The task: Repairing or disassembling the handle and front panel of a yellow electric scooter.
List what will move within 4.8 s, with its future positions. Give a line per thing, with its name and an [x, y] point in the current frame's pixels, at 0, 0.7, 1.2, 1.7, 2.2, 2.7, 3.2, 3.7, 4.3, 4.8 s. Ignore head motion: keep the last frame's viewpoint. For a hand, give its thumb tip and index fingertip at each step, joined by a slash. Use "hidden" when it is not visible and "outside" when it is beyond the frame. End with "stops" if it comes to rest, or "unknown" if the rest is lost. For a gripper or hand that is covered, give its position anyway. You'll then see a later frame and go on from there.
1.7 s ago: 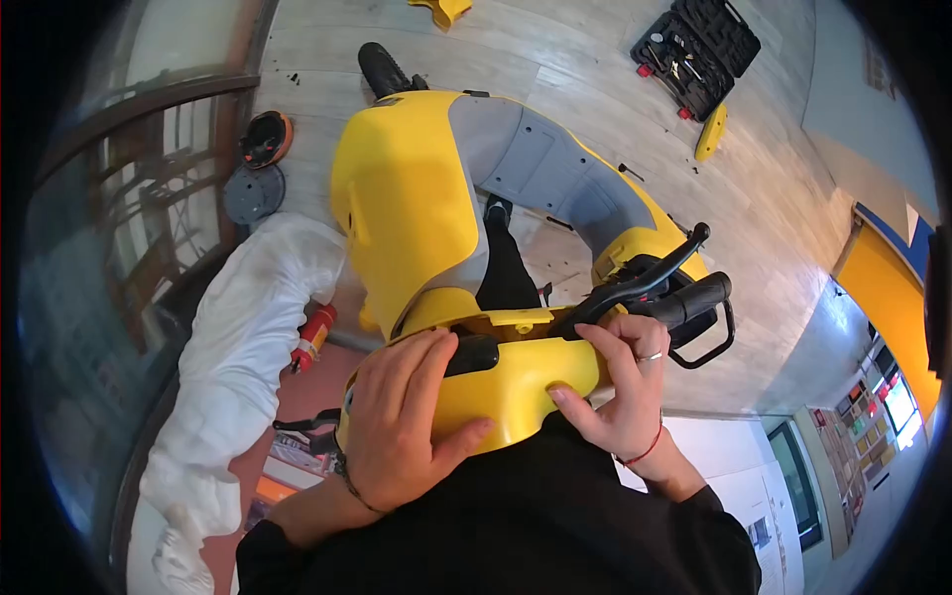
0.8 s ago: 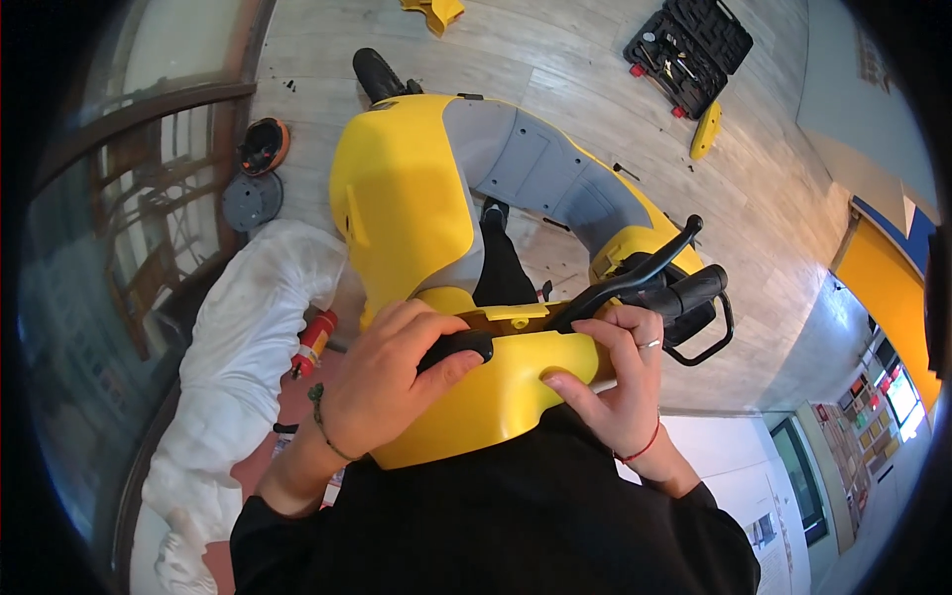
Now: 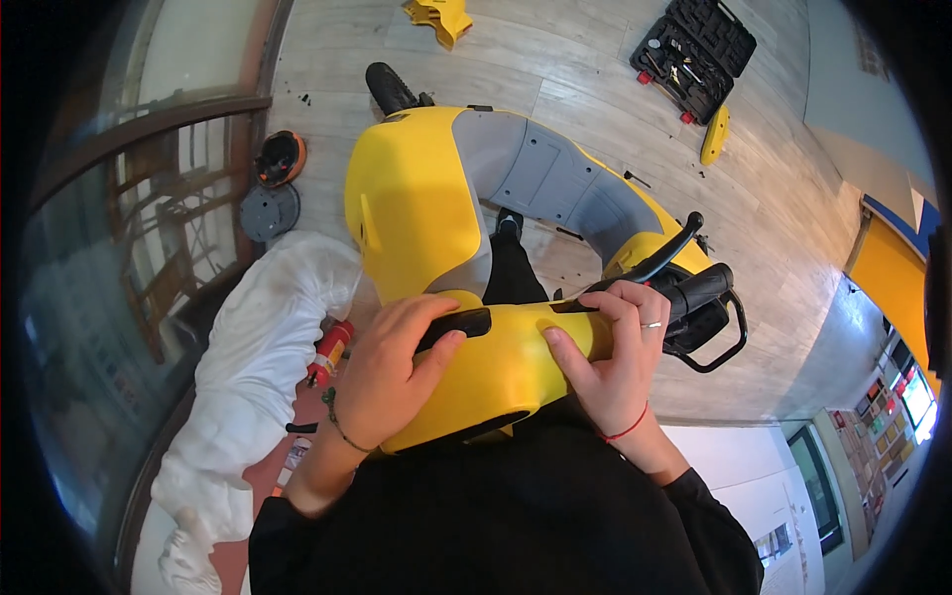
yellow handlebar cover: [483, 372] [498, 374] [509, 381] [483, 388] [518, 366] [555, 335] [553, 314] [504, 278] [465, 217] [418, 146]
left hand: [457, 338]/[448, 307] [530, 370]/[512, 313] [510, 364]/[498, 314] [379, 375]/[382, 342] [377, 459]/[337, 419] [413, 446]/[389, 391] [410, 440]/[389, 381] [393, 420]/[386, 360] [377, 385]/[379, 337] [340, 359]/[351, 314]
right hand: [553, 331]/[587, 308] [616, 339]/[617, 318] [627, 394]/[593, 352] [657, 360]/[623, 310] [697, 316]/[652, 273] [694, 326]/[654, 262] [694, 319]/[647, 260] [635, 317]/[596, 257] [501, 374]/[468, 336] [394, 406]/[405, 349]

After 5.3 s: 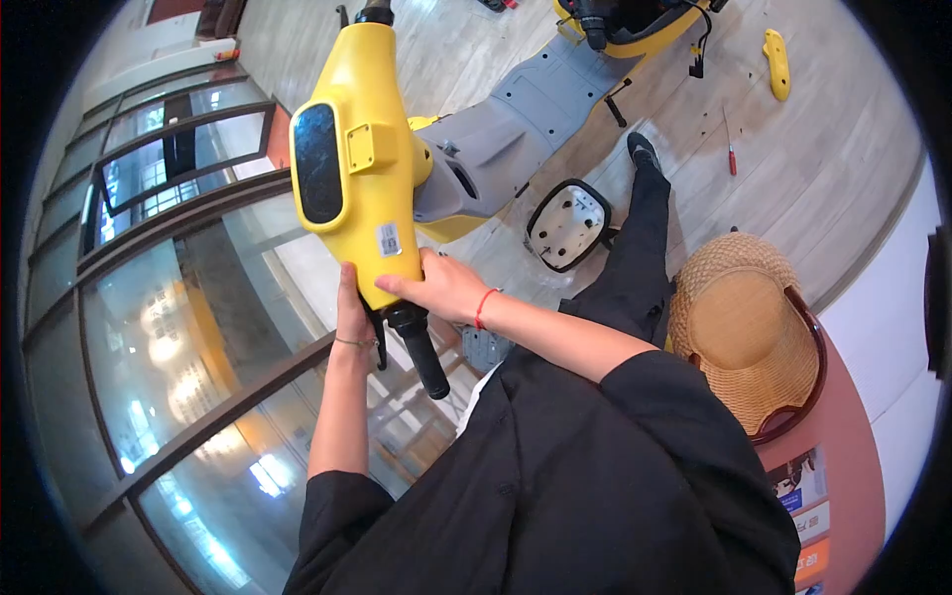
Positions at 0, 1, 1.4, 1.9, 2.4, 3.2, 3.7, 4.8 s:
yellow handlebar cover: [350, 161] [353, 162] [336, 174] [341, 153] [341, 181] stops
black cordless drill: [602, 18] [602, 18] [602, 18] [602, 18] [602, 18] [600, 12] [608, 20] [672, 204]
metal screwdriver bit: hidden hidden hidden hidden hidden [597, 76] [588, 92] [609, 182]
left hand: [339, 262]/[374, 247] [343, 269]/[373, 250] [330, 288]/[359, 269] [325, 317]/[353, 296] [335, 320]/[365, 308] [486, 470]/[490, 468] [581, 436]/[585, 430] [581, 296]/[574, 297]
right hand: [383, 287]/[409, 263] [422, 280]/[439, 260] [408, 206]/[429, 190] [337, 57]/[376, 73] [478, 139]/[490, 145] [626, 9]/outside [643, 26]/[624, 10] [669, 203]/[656, 206]

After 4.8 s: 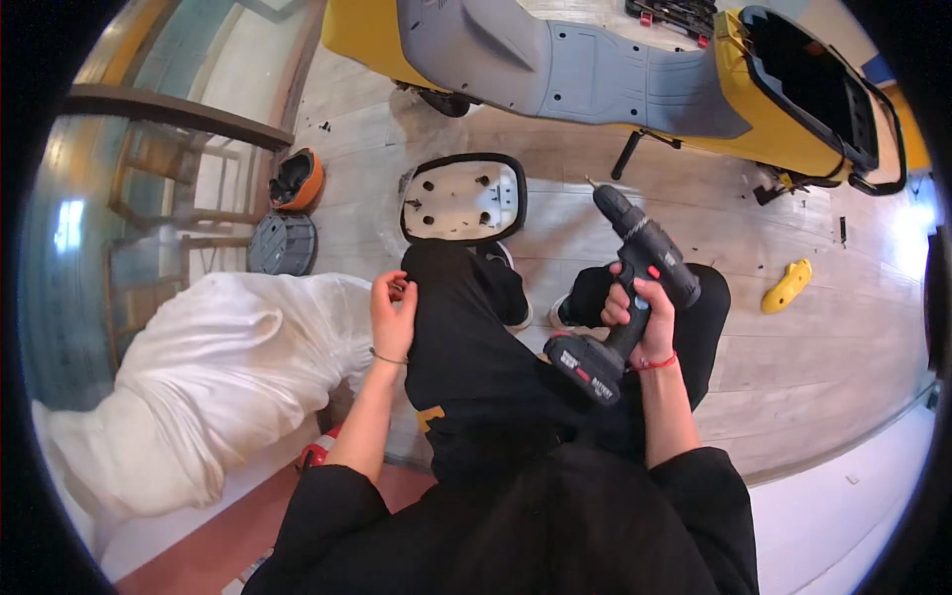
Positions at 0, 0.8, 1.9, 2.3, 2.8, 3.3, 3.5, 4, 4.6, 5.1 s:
black cordless drill: [643, 283] [621, 247] [572, 245] [541, 320] [547, 345] [563, 335] [555, 337] [555, 332] [522, 383] [482, 259]
small black screw: hidden hidden hidden [458, 237] [412, 225] [383, 202] [362, 216] [366, 207] [356, 201] [280, 5]
metal screwdriver bit: [591, 181] hidden [519, 178] [495, 194] [445, 230] [461, 192] [450, 197] [448, 191] [408, 210] [361, 98]
left hand: [406, 284]/[398, 277] [478, 242]/[476, 240] [490, 213]/[491, 209] [444, 233]/[452, 228] [383, 218]/[407, 218] [342, 180]/[386, 188] [329, 186]/[371, 197] [327, 177]/[366, 190] [334, 164]/[359, 200] [290, 18]/[321, 30]
right hand: [639, 278]/[614, 267] [597, 277]/[591, 269] [553, 272]/[553, 260] [519, 346]/[522, 344] [520, 386]/[518, 368] [514, 391]/[510, 359] [509, 395]/[510, 362] [529, 374]/[511, 359] [502, 402]/[525, 375] [429, 327]/[416, 253]

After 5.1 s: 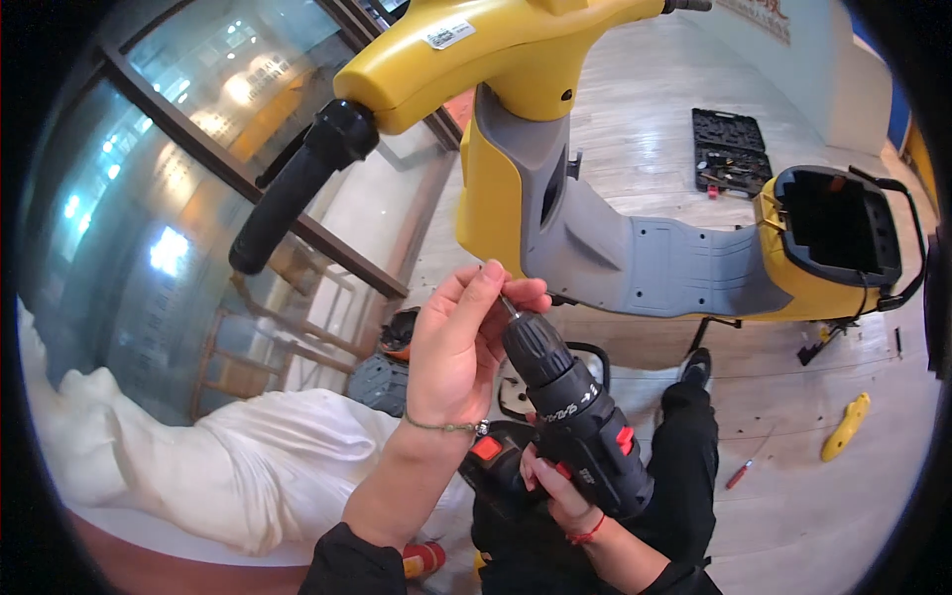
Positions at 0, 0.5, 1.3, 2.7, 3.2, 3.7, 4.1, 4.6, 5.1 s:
yellow handlebar cover: [469, 30] [469, 30] [469, 30] [443, 39] [438, 36] [429, 38] [443, 41] [508, 31] [508, 31]
black cordless drill: [573, 424] [529, 285] [502, 240] [478, 227] [475, 226] [476, 227] [505, 247] [639, 356] [690, 469]
small black screw: [487, 257] [460, 125] [435, 110] hidden hidden hidden [422, 158] [557, 259] [546, 326]
metal screwdriver bit: [509, 306] [450, 165] [418, 142] [403, 149] [399, 147] [399, 148] [441, 176] [578, 277] [628, 378]
left hand: [493, 270]/[505, 276] [483, 173]/[469, 137] [465, 182]/[422, 124] [381, 134]/[400, 29] [381, 132]/[397, 26] [378, 131]/[395, 27] [391, 123]/[408, 26] [557, 254]/[580, 230] [566, 342]/[596, 342]
right hand: [530, 463]/[529, 415] [534, 329]/[482, 309] [518, 280]/[468, 270] [498, 274]/[451, 268] [497, 273]/[448, 271] [500, 271]/[451, 270] [524, 292]/[484, 287] [647, 405]/[607, 397] [677, 518]/[642, 495]

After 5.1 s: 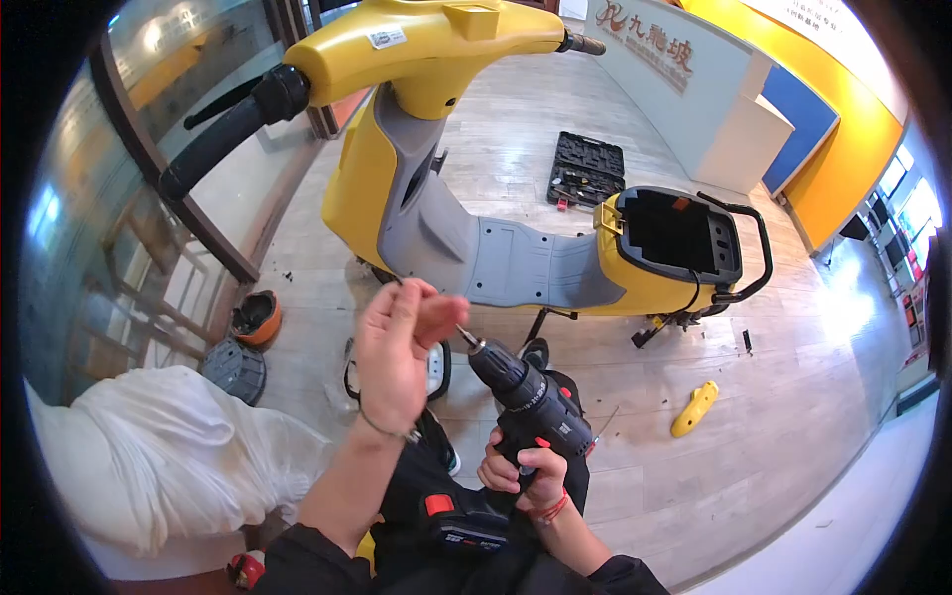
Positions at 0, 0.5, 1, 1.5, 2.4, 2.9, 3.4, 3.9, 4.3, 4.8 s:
black cordless drill: [533, 414] [535, 444] [514, 457] [505, 469] [477, 495] [457, 505] [456, 509] [440, 510] [428, 504] [424, 508]
metal screwdriver bit: [467, 336] [482, 372] [452, 378] [450, 405] [447, 450] [432, 458] hidden hidden hidden hidden
left hand: [415, 293]/[440, 296] [451, 364]/[480, 363] [474, 371]/[479, 388] [490, 383]/[494, 410] [462, 464]/[470, 472] [459, 459]/[453, 475] [434, 495]/[424, 488] [403, 511]/[414, 499] [377, 480]/[373, 482] [348, 469]/[355, 477]
right hand: [531, 457]/[493, 441] [538, 485]/[508, 466] [497, 484]/[487, 469] [501, 483]/[508, 453] [457, 489]/[437, 496] [430, 503]/[424, 495] [419, 521]/[418, 498] [399, 530]/[402, 500] [372, 510]/[385, 494] [369, 523]/[379, 497]

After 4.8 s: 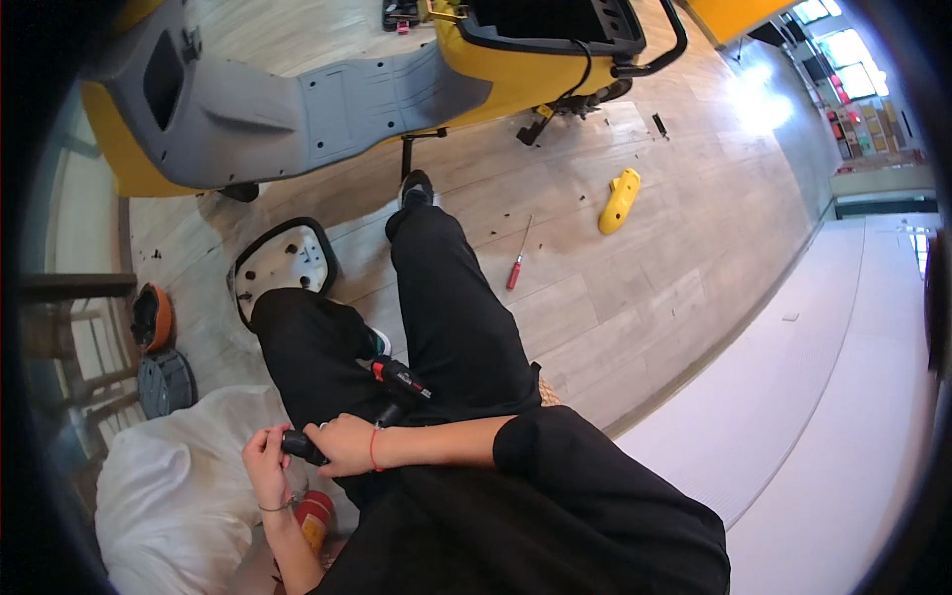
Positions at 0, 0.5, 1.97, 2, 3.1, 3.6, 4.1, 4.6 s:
black cordless drill: [354, 436] [592, 253] [554, 292] stops
metal screwdriver bit: hidden hidden [414, 371] [414, 375] hidden hidden hidden [203, 282]
woven wicker chair: [547, 393] [547, 393] hidden hidden [430, 414] [394, 349] [372, 318] [372, 318]
left hand: [272, 427]/[284, 430] [217, 370]/[227, 383] [396, 349]/[409, 377] [398, 360]/[411, 384] [330, 541]/[327, 547] [310, 524]/[308, 531] [292, 416]/[300, 416] [177, 281]/[180, 268]
right hand: [322, 472]/[316, 438] [528, 285]/[545, 260] [423, 377]/[419, 358] [424, 380]/[422, 364] [579, 491]/[591, 487] [538, 445]/[540, 442] [554, 330]/[556, 323] [220, 293]/[210, 273]

